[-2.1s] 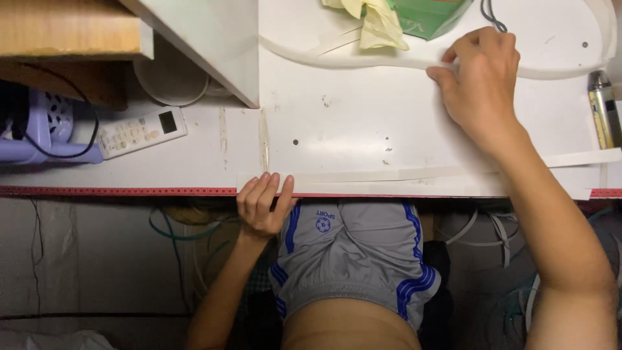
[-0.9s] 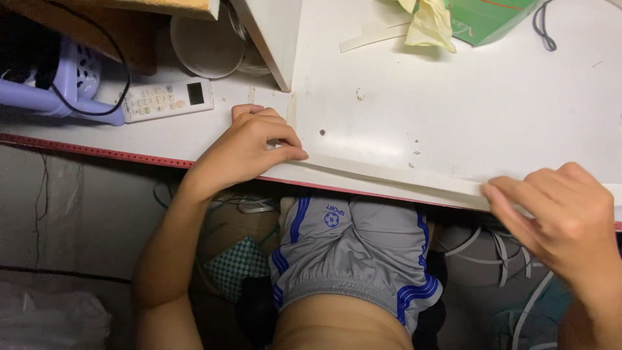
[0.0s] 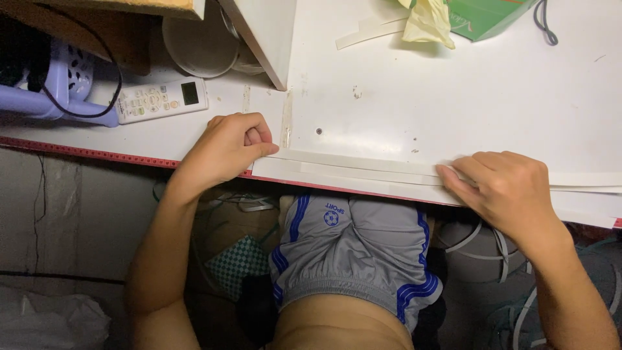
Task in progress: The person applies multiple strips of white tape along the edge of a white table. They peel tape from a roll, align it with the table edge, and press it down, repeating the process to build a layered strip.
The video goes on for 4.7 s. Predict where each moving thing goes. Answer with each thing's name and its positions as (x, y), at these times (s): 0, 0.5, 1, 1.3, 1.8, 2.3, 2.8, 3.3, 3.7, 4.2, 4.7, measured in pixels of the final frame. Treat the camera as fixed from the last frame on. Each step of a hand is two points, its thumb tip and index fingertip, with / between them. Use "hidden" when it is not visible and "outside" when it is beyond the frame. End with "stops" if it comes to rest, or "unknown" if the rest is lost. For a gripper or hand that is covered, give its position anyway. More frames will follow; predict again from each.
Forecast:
white tape strip: (437, 170) (437, 170) (437, 170) (440, 170) (436, 168) (447, 164) (442, 165) (457, 163) stops
white tape strip: (432, 181) (432, 181) (432, 181) (432, 181) (432, 181) (432, 181) (432, 181) (455, 180) (448, 180) (446, 179) (451, 178)
left hand: (276, 150)/(266, 153) (273, 152)/(260, 155) (280, 153)/(245, 142) (285, 149)/(269, 133) (326, 180)/(311, 159) (305, 156)/(314, 159) (304, 155)/(313, 157) (311, 161)/(314, 160) (308, 159)/(314, 158) (307, 155)/(315, 157) (305, 153)/(315, 156)
right hand: (443, 162)/(466, 182) (440, 162)/(463, 182) (437, 160)/(468, 181) (435, 162)/(468, 182) (433, 166)/(463, 182) (472, 161)/(504, 185) (516, 155)/(535, 172) (337, 193)/(353, 157) (457, 190)/(481, 157) (514, 181)/(518, 163) (520, 182)/(527, 166)

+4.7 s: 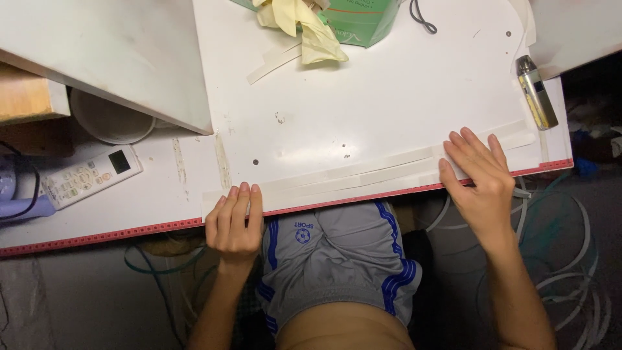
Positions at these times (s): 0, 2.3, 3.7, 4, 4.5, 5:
white tape strip: (377, 163) (364, 171) stops
left hand: (247, 187)/(257, 188) (285, 257)/(292, 234) (192, 184)/(209, 182) stops
right hand: (445, 160)/(445, 145) (525, 122)/(514, 144) (435, 138)/(366, 157) (431, 139)/(364, 156) (423, 135)/(361, 154) (414, 134)/(362, 152)

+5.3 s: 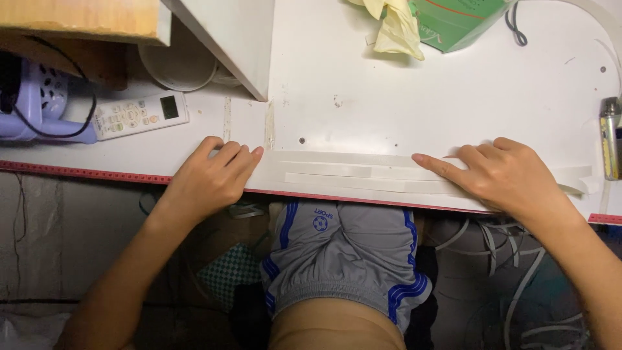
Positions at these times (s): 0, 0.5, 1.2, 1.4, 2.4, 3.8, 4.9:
left hand: (242, 152)/(259, 149) (280, 167)/(296, 149) (325, 167)/(339, 156) (325, 166)/(337, 154) (327, 165)/(338, 155) (330, 162)/(342, 149) (326, 162)/(343, 149)
right hand: (487, 149)/(420, 154) (484, 153)/(419, 153) (486, 149)/(418, 156) (482, 148)/(417, 156) (504, 152)/(443, 149) (462, 208)/(476, 181) (432, 197)/(436, 180)

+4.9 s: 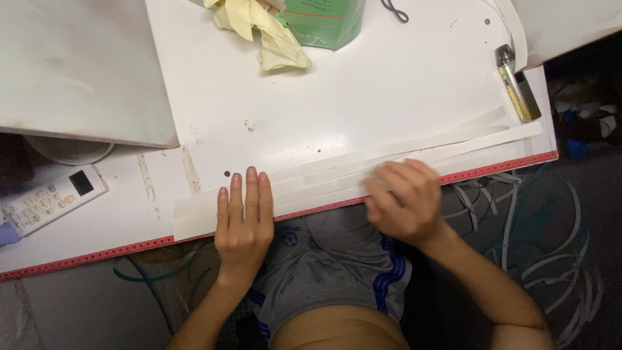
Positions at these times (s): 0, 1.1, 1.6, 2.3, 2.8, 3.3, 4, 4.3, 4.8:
white tape strip: (508, 12) hidden hidden (379, 289) (332, 155) (333, 140) (336, 146) stops
left hand: (255, 190)/(265, 174) (250, 191)/(257, 180) (301, 246)/(284, 213) (243, 197)/(244, 190) (169, 202)/(181, 179) (169, 181)/(177, 193) (169, 190)/(163, 202) (174, 191)/(166, 204) (175, 191)/(164, 206)
right hand: (361, 196)/(360, 178) (446, 36)/(442, 13) unknown

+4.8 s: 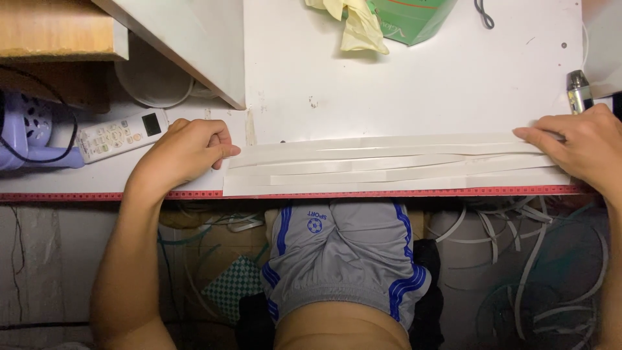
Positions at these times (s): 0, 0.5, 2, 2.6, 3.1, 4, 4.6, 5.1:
white tape strip: (394, 152) (394, 152) (431, 121) (390, 153) (395, 156) stops
left hand: (237, 151)/(224, 162) (240, 151)/(211, 152) (321, 187)/(331, 147) (239, 156)/(239, 170) (243, 153)/(226, 147) (250, 152)/(238, 116) (258, 165)/(248, 118) (261, 158)/(246, 120)
right hand: (520, 134)/(536, 132) (522, 132)/(551, 141) (348, 157)/(353, 150) (406, 140)/(356, 145) (392, 152)/(351, 152) stops

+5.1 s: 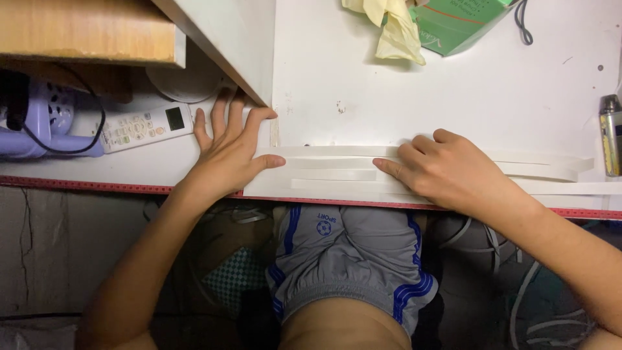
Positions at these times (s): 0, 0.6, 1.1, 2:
left hand: (284, 158)/(272, 117) (284, 159)/(269, 114) (240, 202)/(247, 199) (326, 265)/(326, 253)
right hand: (417, 162)/(376, 157) (385, 190)/(376, 178) (379, 263)/(368, 248) (368, 316)/(363, 308)

